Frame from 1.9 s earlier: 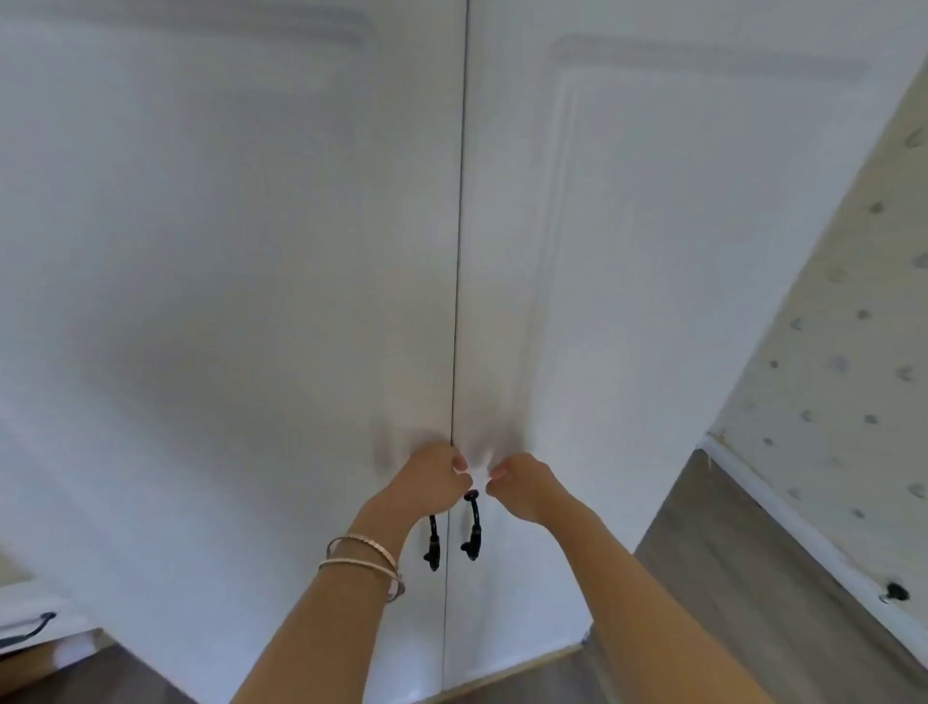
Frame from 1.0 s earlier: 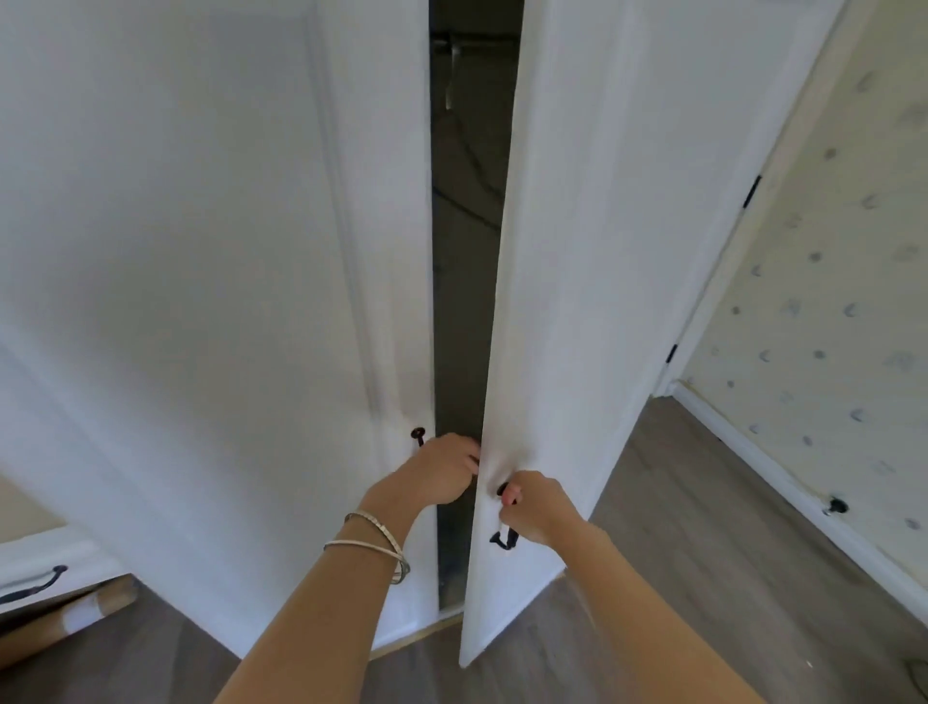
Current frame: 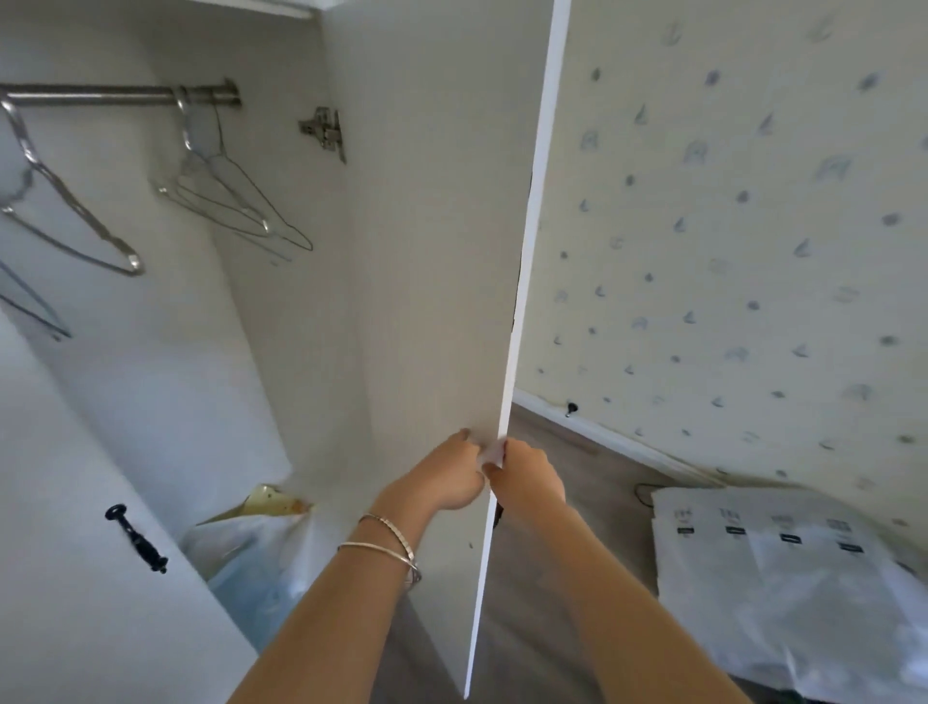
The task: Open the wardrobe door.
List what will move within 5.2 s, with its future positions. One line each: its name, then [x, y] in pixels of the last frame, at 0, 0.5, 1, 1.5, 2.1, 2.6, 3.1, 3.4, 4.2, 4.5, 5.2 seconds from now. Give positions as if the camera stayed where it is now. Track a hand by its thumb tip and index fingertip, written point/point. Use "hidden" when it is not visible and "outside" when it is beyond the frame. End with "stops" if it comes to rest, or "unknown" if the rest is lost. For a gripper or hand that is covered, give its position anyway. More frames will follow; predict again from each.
right white wardrobe door: [442, 305] [465, 297] [461, 328] stops
left white wardrobe door: [87, 552] [87, 552] [87, 552] [87, 552] outside outside outside outside hidden hidden outside
left hand: [474, 466]/[482, 439] [532, 406]/[539, 384] [477, 409]/[486, 399] [148, 490]/[165, 478] [130, 542]/[146, 528] [136, 577]/[145, 571] outside/[111, 691] outside outside unknown
right hand: [491, 459]/[496, 454] [554, 413]/[555, 415] [531, 450]/[531, 455] [231, 440]/[223, 436] [66, 419]/[59, 392] [63, 454]/[77, 422] [44, 617]/[82, 549] outside unknown

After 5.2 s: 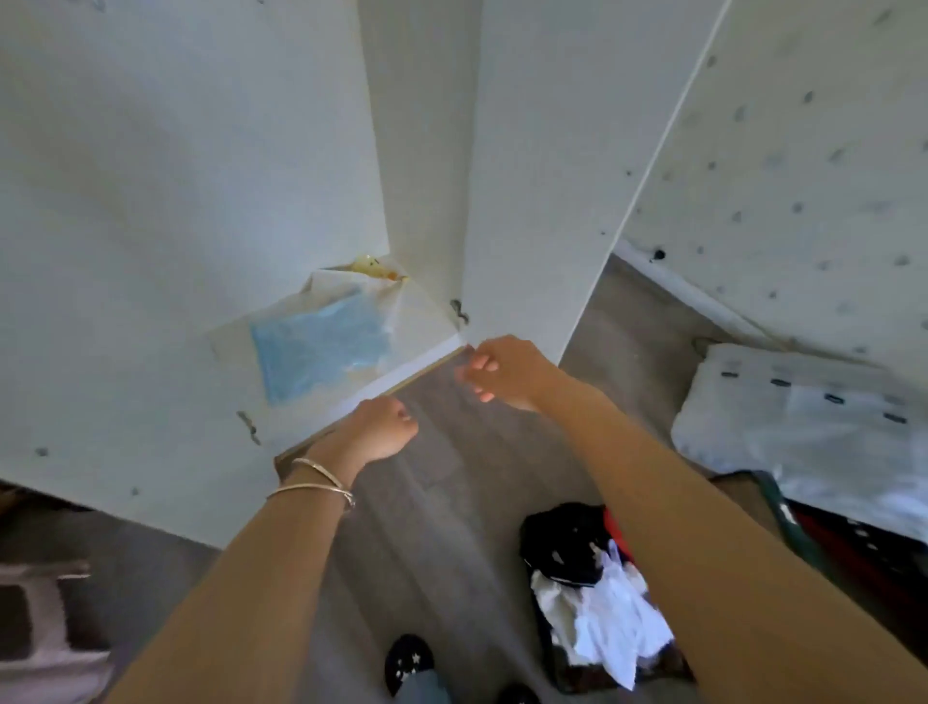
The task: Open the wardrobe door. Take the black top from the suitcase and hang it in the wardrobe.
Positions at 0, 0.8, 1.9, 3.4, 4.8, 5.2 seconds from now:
black polo top: [563, 540] [563, 540] [566, 549] [692, 451] [395, 177] [346, 159]
left hand: [403, 426]/[401, 439] [627, 547]/[635, 558] [582, 567]/[578, 572] [769, 335]/[771, 345] outside outside
right hand: [455, 372]/[471, 383] [696, 592]/[688, 591] [597, 583]/[588, 572] [873, 338]/[887, 335] outside outside

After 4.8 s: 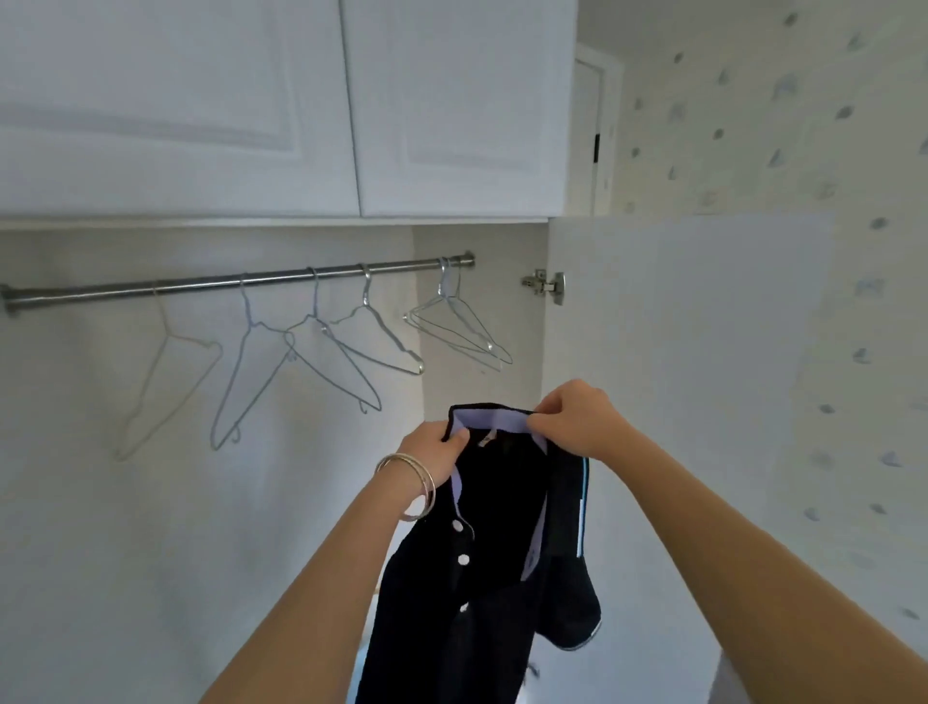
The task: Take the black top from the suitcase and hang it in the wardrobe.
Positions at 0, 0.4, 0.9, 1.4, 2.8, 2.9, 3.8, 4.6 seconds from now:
black polo top: [471, 566] [411, 523] [408, 450] [390, 426] [367, 462] [363, 463] [357, 444] [373, 435]
silver metal hanger: [370, 334] [370, 334] [370, 334] [377, 331] [448, 339] [455, 340] [399, 361] [403, 340]
left hand: [464, 427]/[462, 453] [424, 424]/[417, 430] [404, 387]/[392, 381] [382, 373]/[373, 367] [352, 355]/[347, 368] [344, 359]/[338, 369] [374, 332]/[375, 340] [379, 310]/[382, 320]
right hand: [534, 422]/[536, 443] [409, 411]/[415, 412] [403, 334]/[400, 331] [385, 337]/[391, 345] [473, 354]/[482, 371] [477, 354]/[486, 377] [410, 355]/[430, 381] [433, 426]/[452, 423]

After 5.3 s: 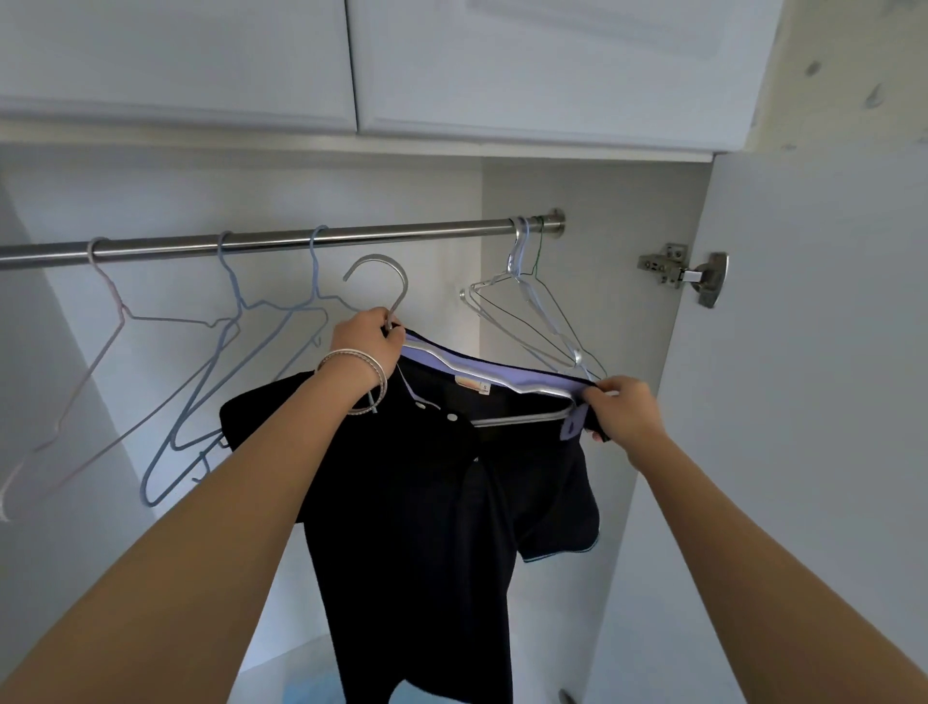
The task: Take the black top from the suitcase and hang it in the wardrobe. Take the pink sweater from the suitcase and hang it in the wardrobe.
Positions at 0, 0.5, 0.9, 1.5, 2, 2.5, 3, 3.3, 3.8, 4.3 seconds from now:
black polo top: [420, 515] [481, 495] [504, 508] [491, 459] [448, 386] [433, 393] [433, 423] [433, 423] hidden hidden
silver metal hanger: [428, 370] [465, 329] [475, 341] [465, 319] [436, 272] [420, 293] [412, 291] [412, 291] hidden hidden
left hand: [394, 320]/[398, 324] [473, 322]/[473, 327] [482, 324]/[480, 336] [453, 346]/[448, 337] [442, 318]/[450, 301] [434, 333]/[442, 319] [494, 356]/[506, 358] [679, 450]/[684, 455] outside unknown
right hand: [588, 393]/[584, 397] [507, 338]/[486, 327] [546, 352]/[552, 355] [516, 335]/[528, 334] [466, 310]/[461, 312] [453, 323]/[452, 313] [502, 367]/[499, 366] [685, 471]/[676, 469] outside unknown

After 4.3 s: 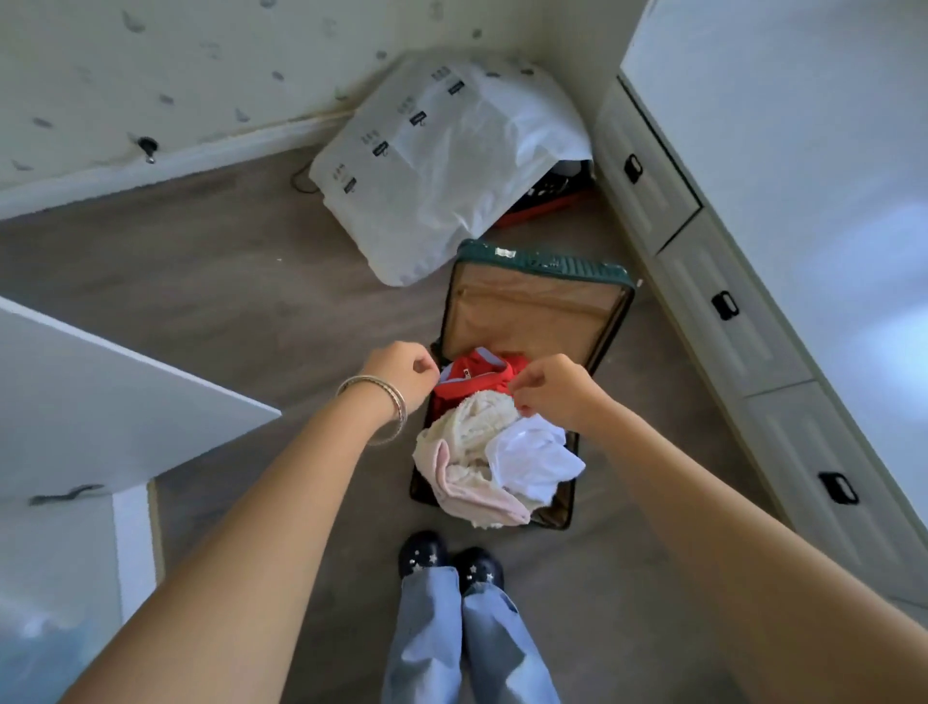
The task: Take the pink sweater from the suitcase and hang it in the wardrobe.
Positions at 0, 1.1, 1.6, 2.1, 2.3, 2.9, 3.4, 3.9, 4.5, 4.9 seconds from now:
pink and cream fluffy sweater: [467, 457] [470, 458] [463, 456] [459, 459] [455, 452] [511, 410] [474, 235] outside hidden hidden
left hand: [426, 372]/[441, 382] [446, 457]/[455, 439] [426, 473]/[432, 475] [411, 465]/[407, 468] [398, 438]/[395, 441] [426, 300]/[441, 299] outside unknown
right hand: [524, 393]/[506, 400] [505, 520]/[518, 488] [488, 492]/[487, 498] [467, 472]/[475, 471] [476, 460]/[484, 458] [585, 363]/[584, 368] outside unknown

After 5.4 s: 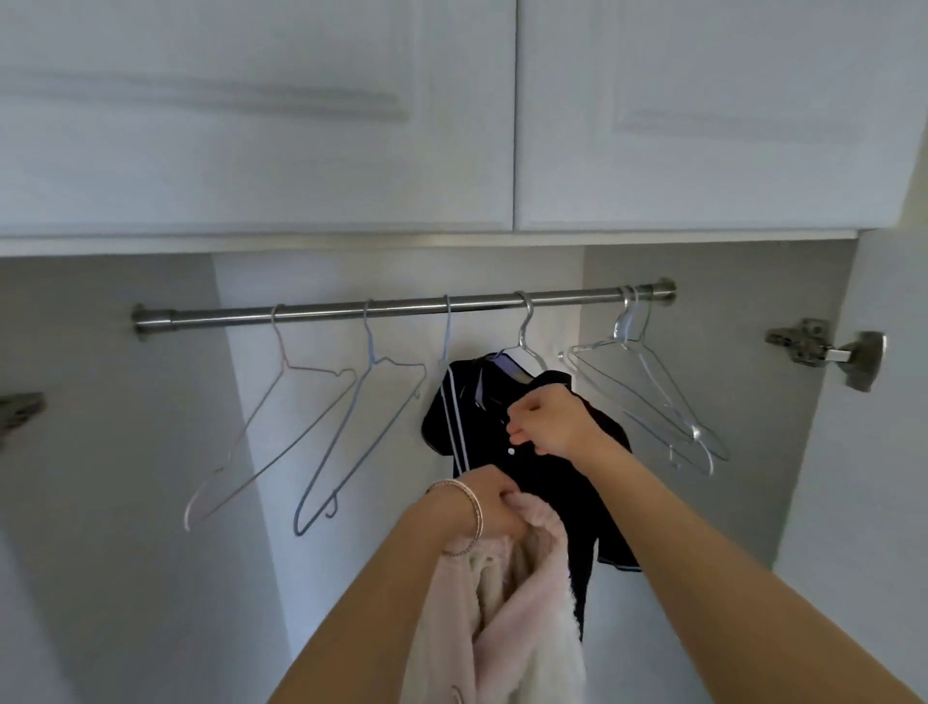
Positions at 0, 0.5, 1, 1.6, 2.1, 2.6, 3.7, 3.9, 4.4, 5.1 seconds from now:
pink and cream fluffy sweater: [493, 617] [417, 567] [382, 554] [419, 592] [430, 680] [418, 674] [400, 620] [406, 640] [406, 648] [409, 639]
light blue wire hanger: [454, 406] [456, 413] [476, 405] [564, 435] [644, 501] [586, 496] [527, 477] [519, 479] [517, 453] [451, 449]
left hand: [517, 526]/[503, 515] [429, 505]/[436, 504] [388, 482]/[389, 487] [412, 504]/[416, 479] [423, 467]/[405, 487] [412, 431]/[400, 464] [489, 378]/[477, 407] [527, 374]/[467, 417] [441, 368]/[433, 396] [378, 394]/[374, 403]
right hand: [518, 420]/[507, 433] [445, 394]/[454, 395] [463, 366]/[452, 367] [579, 389]/[564, 395] [669, 419]/[675, 445] [571, 418]/[584, 444] [483, 366]/[492, 401] [517, 354]/[507, 385] [621, 520]/[609, 537] [594, 486]/[611, 494]

